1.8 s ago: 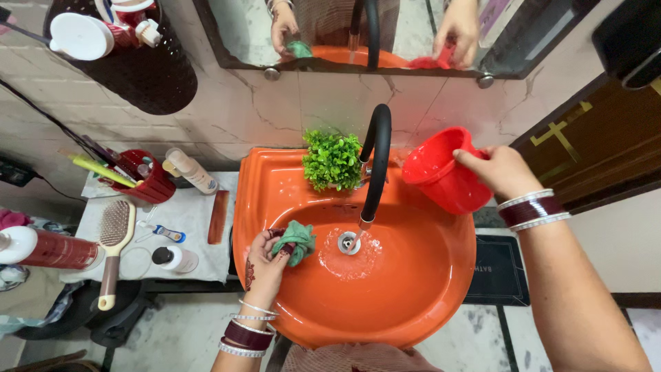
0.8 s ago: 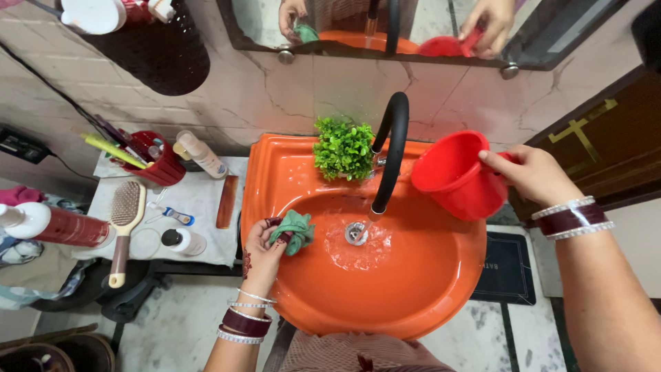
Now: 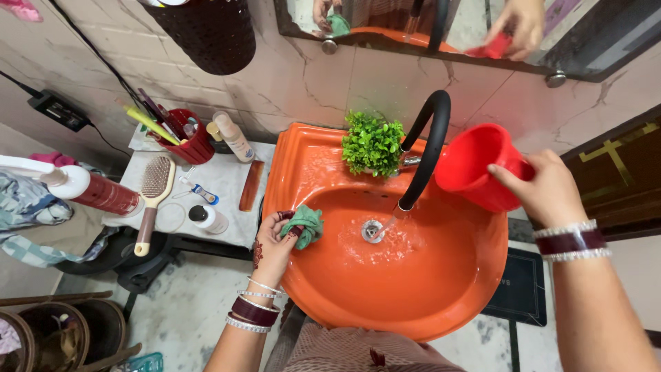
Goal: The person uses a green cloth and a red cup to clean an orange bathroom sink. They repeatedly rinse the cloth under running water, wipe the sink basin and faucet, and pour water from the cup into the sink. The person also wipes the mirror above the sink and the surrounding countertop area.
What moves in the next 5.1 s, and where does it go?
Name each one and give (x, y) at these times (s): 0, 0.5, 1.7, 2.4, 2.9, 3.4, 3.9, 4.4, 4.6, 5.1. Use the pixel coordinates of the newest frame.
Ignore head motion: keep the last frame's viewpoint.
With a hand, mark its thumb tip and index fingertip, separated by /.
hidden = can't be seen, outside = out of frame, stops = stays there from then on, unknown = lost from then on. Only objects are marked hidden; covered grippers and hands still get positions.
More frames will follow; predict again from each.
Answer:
green cloth: (305, 224) (308, 228) (377, 228) (394, 229) (381, 223) (371, 214) (376, 210) (376, 223) (388, 234) (350, 232)
red plastic mug: (480, 169) (473, 173) (477, 171) (477, 171) (477, 171) (477, 171) (477, 171) (477, 171) (477, 171) (453, 202)
left hand: (300, 227)/(293, 213) (300, 233)/(294, 213) (381, 214)/(386, 200) (353, 204)/(357, 202) (372, 215)/(382, 215) (361, 207)/(375, 210) (369, 206)/(381, 207) (369, 203)/(385, 206) (390, 209)/(400, 217) (350, 210)/(359, 215)
right hand: (492, 172)/(515, 170) (500, 206)/(491, 200) (390, 228)/(390, 218) (403, 212)/(397, 206) (384, 227)/(388, 224) (371, 228)/(373, 214) (378, 214)/(380, 205) (387, 222)/(380, 208) (450, 194)/(463, 178) (457, 247)/(449, 232)

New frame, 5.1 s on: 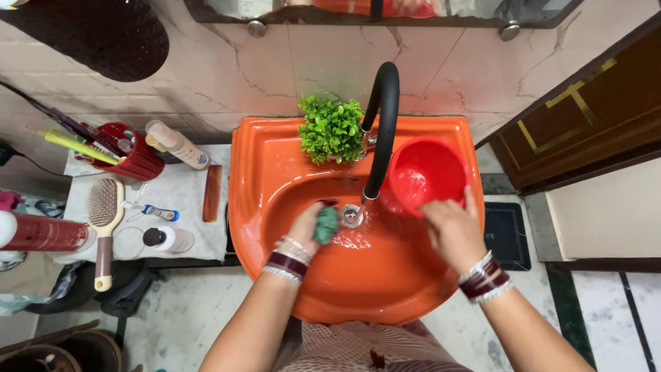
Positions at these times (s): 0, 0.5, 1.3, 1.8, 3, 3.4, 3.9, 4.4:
green cloth: (326, 224) (307, 234) (446, 213) (461, 184) (450, 204) (496, 208) (447, 222) (501, 172)
red plastic mug: (424, 178) (355, 218) (366, 212) stops
left hand: (323, 201)/(333, 205) (298, 212)/(311, 210) (442, 223)/(446, 212) (361, 230)/(372, 222) (435, 239)/(423, 199) (451, 219)/(439, 204) (437, 179)/(455, 181) (371, 195)/(352, 166)
right hand: (434, 225)/(423, 211) (371, 253)/(359, 242) (445, 200)/(439, 201) (445, 172)/(446, 187) (463, 191)/(457, 184) (526, 176)/(520, 161) (467, 229)/(456, 198) (512, 186)/(526, 161)

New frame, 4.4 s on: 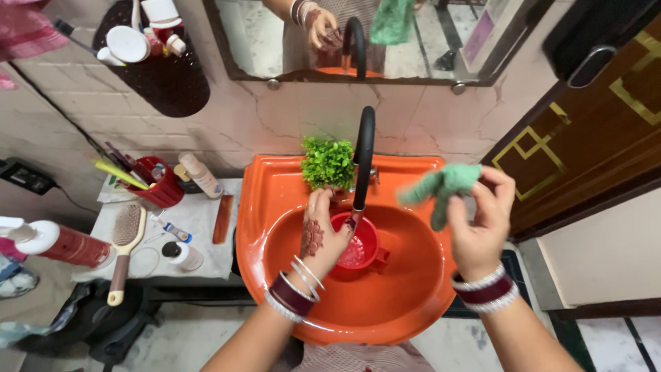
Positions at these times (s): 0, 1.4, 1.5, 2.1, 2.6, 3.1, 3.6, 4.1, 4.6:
green cloth: (444, 189) (366, 152) (364, 146) (361, 154) (358, 140) (401, 207) (357, 225) (344, 254) hidden
left hand: (353, 218)/(338, 193) (371, 203)/(355, 176) (368, 198)/(355, 185) (371, 196)/(361, 187) (370, 202)/(359, 191) (334, 206)/(333, 191) (358, 200)/(357, 187) (371, 200)/(365, 185) (377, 164)/(386, 177)
right hand: (454, 200)/(459, 180) (383, 181)/(373, 174) (376, 171)/(370, 163) (367, 154)/(366, 141) (370, 141)/(373, 131) (412, 201)/(402, 186) (347, 214)/(347, 203) (343, 245)/(348, 235) (344, 239)/(344, 232)

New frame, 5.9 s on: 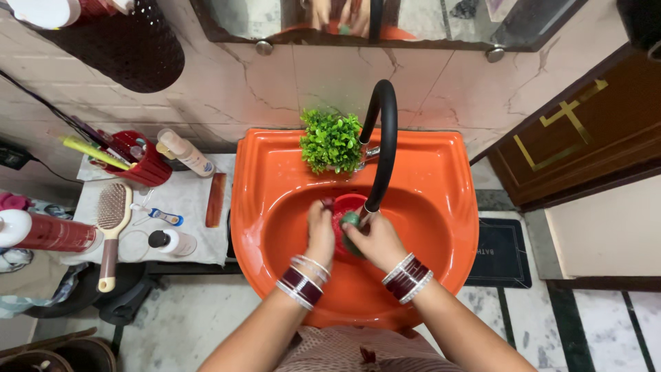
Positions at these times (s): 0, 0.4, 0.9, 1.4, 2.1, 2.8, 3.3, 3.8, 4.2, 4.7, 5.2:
green cloth: (351, 227) (361, 230) (356, 191) (395, 179) (439, 119) (444, 108) (427, 179) (336, 278) (298, 259) (294, 238) (282, 242)
red plastic mug: (349, 217) (349, 217) (349, 217) (349, 217) (349, 217) (349, 217) (349, 217) (349, 217) (367, 236) (420, 211) (413, 208)
left hand: (326, 204)/(332, 196) (341, 212)/(357, 210) (352, 201)/(362, 200) (364, 210)/(368, 209) (353, 221)/(362, 228) (330, 212)/(332, 217) (334, 248)/(332, 250) (341, 259)/(351, 268) (306, 239)/(310, 245) (299, 223)/(300, 219) (285, 227)/(287, 224)
right hand: (343, 226)/(352, 223) (360, 230)/(361, 220) (356, 201)/(358, 186) (391, 161)/(386, 159) (420, 117)/(422, 124) (430, 101)/(431, 127) (416, 162)/(421, 191) (380, 261)/(377, 227) (379, 256)/(387, 239) (430, 209)/(448, 189) (429, 200)/(438, 177)

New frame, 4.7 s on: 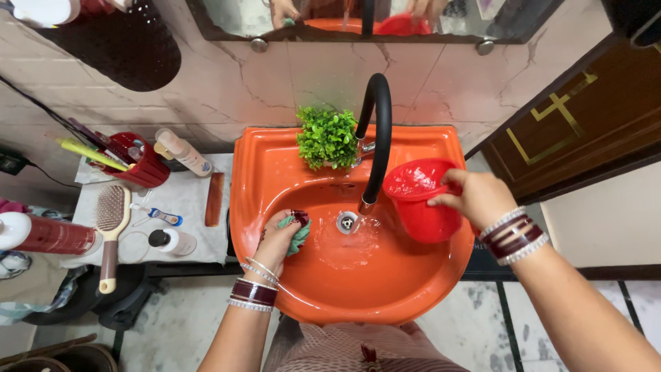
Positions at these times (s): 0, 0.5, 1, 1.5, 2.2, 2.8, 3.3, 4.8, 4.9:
green cloth: (296, 235) (284, 238) (287, 236) (269, 235) (265, 241) (261, 245) (238, 238) (241, 245) (242, 244)
red plastic mug: (423, 198) (422, 196) (415, 177) (425, 181) (368, 228) (343, 244) (279, 237) (285, 226) (283, 214)
left hand: (300, 219)/(302, 215) (287, 223)/(289, 221) (288, 221)/(289, 216) (268, 216)/(273, 216) (262, 220)/(267, 220) (257, 226)/(261, 226) (231, 222)/(237, 219) (236, 228)/(240, 223) (237, 227)/(241, 223)
right hand: (431, 202)/(448, 182) (429, 193)/(438, 171) (419, 175)/(423, 153) (439, 178)/(435, 155) (400, 244)/(400, 223) (367, 254)/(374, 230) (292, 215)/(305, 198) (317, 218)/(323, 210) (322, 207)/(326, 203)

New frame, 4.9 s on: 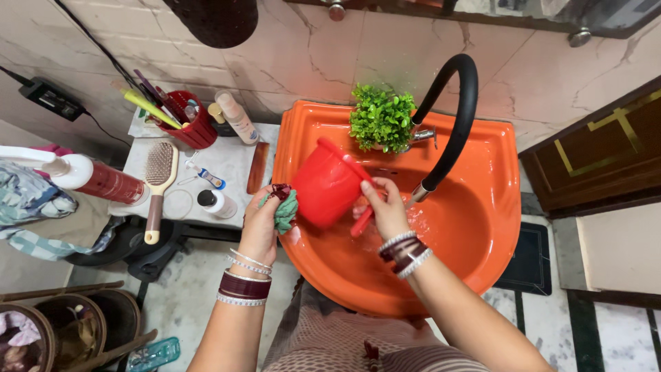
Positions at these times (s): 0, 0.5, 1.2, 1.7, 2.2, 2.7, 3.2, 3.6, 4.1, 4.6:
green cloth: (285, 210) (289, 213) (339, 228) (340, 229) (344, 222) (343, 223) (344, 218) (343, 217) (322, 221) (307, 213)
red plastic mug: (328, 186) (340, 188) (381, 214) (384, 211) (384, 211) (384, 211) (384, 211) (384, 211) (379, 213) (403, 207)
left hand: (282, 192)/(286, 189) (287, 195)/(293, 195) (338, 206)/(349, 213) (338, 211)/(349, 215) (343, 202)/(352, 205) (344, 202)/(351, 206) (344, 199)/(353, 202) (343, 199)/(352, 202) (316, 199)/(328, 201) (301, 196)/(306, 193)
right hand: (366, 185)/(368, 182) (380, 193)/(375, 193) (410, 241)/(407, 221) (477, 177)/(463, 165) (473, 159)/(476, 141) (453, 163)/(476, 139) (471, 141)/(506, 120) (443, 191)/(442, 182) (392, 223)/(401, 210) (418, 232)/(427, 219)

